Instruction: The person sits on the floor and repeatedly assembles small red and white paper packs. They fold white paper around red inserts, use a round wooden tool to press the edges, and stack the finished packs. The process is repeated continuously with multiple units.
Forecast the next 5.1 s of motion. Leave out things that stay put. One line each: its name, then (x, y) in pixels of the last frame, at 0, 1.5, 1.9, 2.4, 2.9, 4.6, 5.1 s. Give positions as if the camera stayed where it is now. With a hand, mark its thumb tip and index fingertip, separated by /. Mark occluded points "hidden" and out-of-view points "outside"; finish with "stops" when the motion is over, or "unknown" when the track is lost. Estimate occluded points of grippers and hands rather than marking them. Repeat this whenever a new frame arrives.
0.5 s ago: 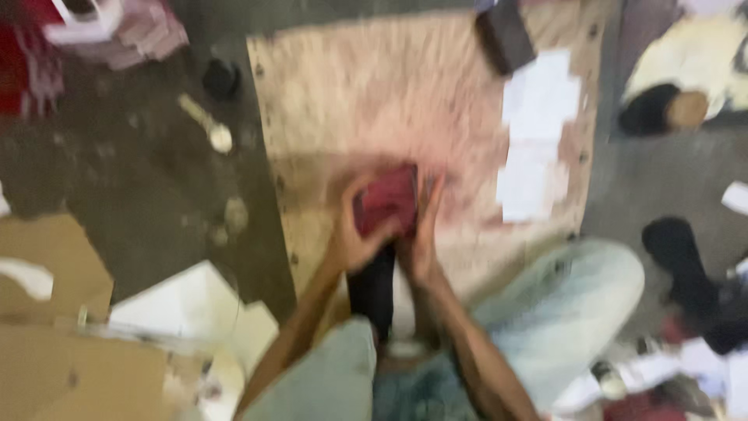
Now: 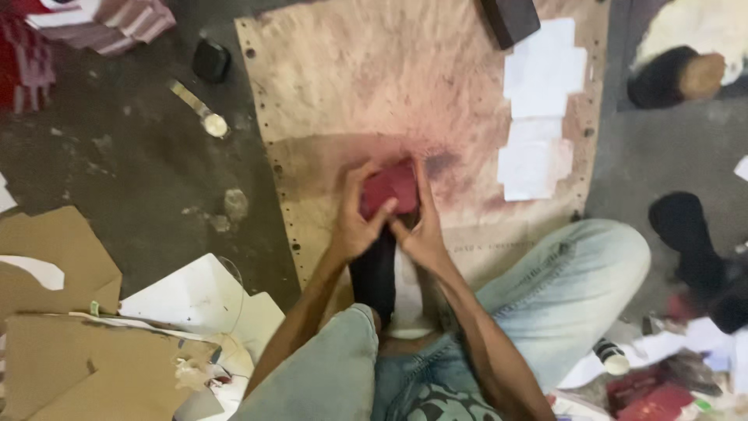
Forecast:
stack of red printed paper packs: (389, 191) (387, 203) (411, 180) (414, 180) (422, 185) outside outside
left hand: (392, 193)/(375, 157) (389, 204)/(385, 178) (413, 173)/(401, 155) (411, 168)/(400, 146) (408, 202)/(407, 164) unknown
right hand: (390, 208)/(429, 152) (400, 216)/(401, 183) (418, 165)/(437, 129) (510, 132)/(480, 148) (427, 176)/(426, 160) (485, 1)/outside unknown

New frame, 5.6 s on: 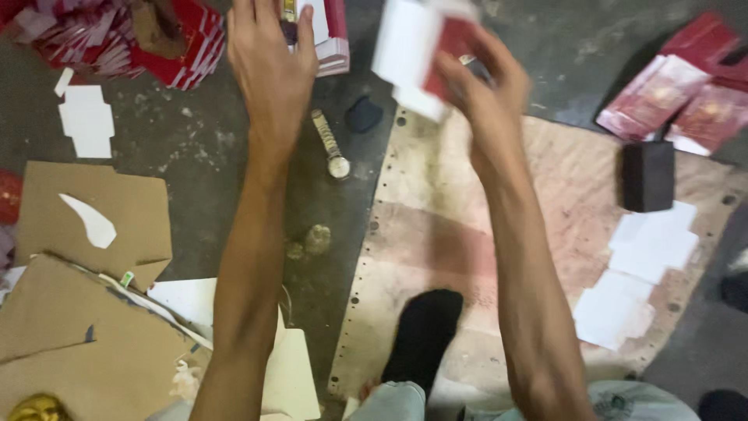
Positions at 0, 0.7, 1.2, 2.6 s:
bundle of red and white paper blanks: (425, 53) (512, 285) (511, 284) (527, 299)
left hand: outside (495, 284)/(515, 267) (493, 279)/(509, 259) (515, 310)/(500, 305)
right hand: (430, 32)/outside (505, 277)/(563, 253) (512, 280)/(535, 265) (542, 321)/(544, 320)

